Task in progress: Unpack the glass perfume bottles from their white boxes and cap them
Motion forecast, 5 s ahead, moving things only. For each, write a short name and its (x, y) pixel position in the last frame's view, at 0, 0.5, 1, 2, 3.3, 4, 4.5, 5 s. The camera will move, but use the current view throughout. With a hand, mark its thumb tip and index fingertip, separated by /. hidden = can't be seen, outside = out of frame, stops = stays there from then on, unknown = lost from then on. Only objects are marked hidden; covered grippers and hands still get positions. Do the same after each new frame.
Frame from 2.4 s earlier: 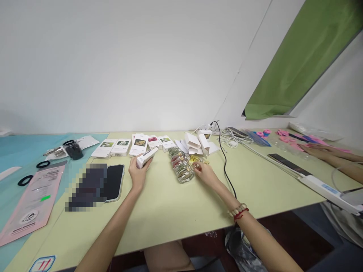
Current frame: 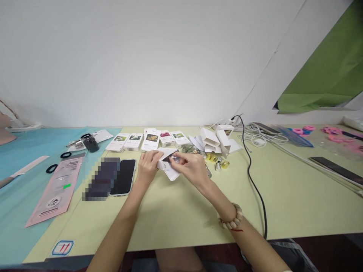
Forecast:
white perfume box with green picture: (166, 161) (163, 159) (162, 157) (153, 151) (162, 156) (173, 166) (174, 172) (174, 167)
clear glass perfume bottle: (175, 159) (173, 157) (170, 154) (182, 188) (207, 185) stops
small yellow perfume vial: hidden hidden hidden (218, 167) (219, 165) (212, 160) hidden hidden
left hand: (160, 159)/(162, 154) (157, 157)/(158, 152) (160, 159)/(157, 151) (158, 156)/(147, 146) (162, 158)/(151, 148) (166, 167)/(165, 159) (168, 169)/(169, 166) (167, 168)/(167, 162)
right hand: (173, 159)/(175, 164) (171, 157)/(172, 158) (176, 154)/(175, 154) (185, 184)/(186, 186) (221, 173)/(217, 164) (214, 164)/(214, 158) (179, 179)/(178, 177) (187, 169)/(182, 171)

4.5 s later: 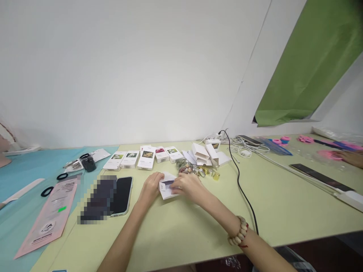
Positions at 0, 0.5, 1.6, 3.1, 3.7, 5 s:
white perfume box with green picture: (168, 186) (167, 180) (155, 163) (161, 164) stops
white perfume box with yellow picture: (212, 153) (212, 153) (212, 153) (215, 139) (152, 178) (148, 174)
left hand: (163, 184)/(164, 180) (161, 182)/(161, 176) (156, 168)/(143, 161) (171, 188)/(172, 182) (162, 183)/(144, 172) unknown
right hand: (172, 192)/(172, 191) (179, 182)/(175, 184) (221, 166)/(216, 164) (215, 141)/(215, 136) (151, 183)/(151, 174) (153, 183)/(153, 181)

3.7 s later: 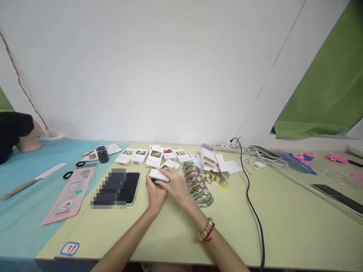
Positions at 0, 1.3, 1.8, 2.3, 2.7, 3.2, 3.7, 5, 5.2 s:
white perfume box with yellow picture: (159, 175) (155, 171) (153, 171) (163, 176) (166, 179) (168, 180) (163, 179) (167, 177) (168, 176)
right hand: (158, 179)/(159, 171) (160, 180)/(160, 178) (159, 184)/(158, 178) (168, 174)/(165, 172) (169, 175)/(169, 174) (180, 172)/(173, 172) (168, 176)/(168, 171) (160, 180)/(164, 172) (161, 179)/(165, 171)

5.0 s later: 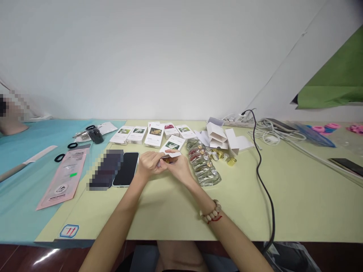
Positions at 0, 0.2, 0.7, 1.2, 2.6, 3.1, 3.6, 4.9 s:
white perfume box with yellow picture: (170, 158) (170, 157) (169, 158) (170, 160) (167, 157) (163, 154) stops
left hand: (161, 159)/(165, 156) (160, 158)/(164, 155) (173, 174)/(174, 149) (171, 172)/(173, 152) (171, 170)/(170, 147) (173, 163)/(166, 145) (169, 157)/(166, 147) (164, 156)/(162, 159)
right hand: (161, 162)/(166, 152) (162, 161)/(167, 151) (168, 160)/(168, 152) (168, 164)/(168, 153) (168, 161)/(166, 148) (169, 151)/(164, 149) (180, 148)/(174, 150) (175, 148)/(175, 155)

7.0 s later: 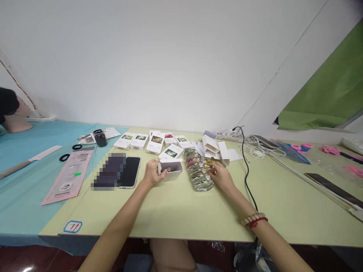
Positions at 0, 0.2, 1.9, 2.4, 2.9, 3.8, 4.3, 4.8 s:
white perfume box with yellow picture: (170, 169) (170, 169) (173, 167) (173, 172) (172, 167) (171, 165) (172, 170) (178, 167)
left hand: (167, 170)/(162, 172) (167, 170)/(162, 172) (172, 174)/(169, 170) (174, 179)/(168, 178) (172, 172)/(165, 171) (171, 170)/(163, 171) (172, 176)/(169, 172) (171, 172)/(176, 162)
right hand: (210, 172)/(207, 167) (210, 170)/(208, 165) (216, 165)/(213, 158) (177, 175)/(181, 180) (191, 159)/(189, 158) (210, 177)/(206, 171) (176, 172)/(178, 177) (179, 168)/(178, 169)

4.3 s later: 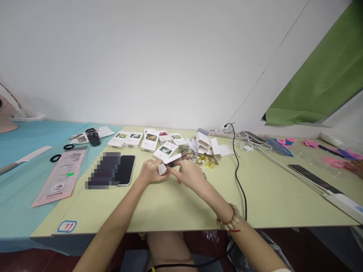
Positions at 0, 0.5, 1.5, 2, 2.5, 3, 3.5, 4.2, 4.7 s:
white perfume box with yellow picture: (167, 166) (172, 163) (145, 148) (148, 153) (148, 153) (148, 153) (148, 153) (156, 153) (155, 150)
clear glass perfume bottle: hidden hidden (180, 150) (171, 155) (177, 166) (175, 169) (174, 163) stops
white cardboard box insert: hidden hidden (176, 153) (168, 159) (161, 153) (165, 153) (159, 151) (209, 145) (227, 149)
left hand: (167, 172)/(163, 168) (165, 168)/(170, 158) (150, 152)/(134, 142) (168, 168)/(166, 151) (163, 159)/(159, 150) (166, 162)/(164, 153) (159, 157)/(152, 149) (162, 161)/(154, 147) (157, 155)/(152, 151)
right hand: (170, 168)/(173, 172) (173, 164)/(173, 165) (183, 146)/(183, 150) (178, 148)/(179, 153) (180, 160)/(185, 163) (179, 164)/(179, 163) (177, 155)/(183, 159) (216, 139)/(220, 132) (231, 154)/(232, 150)

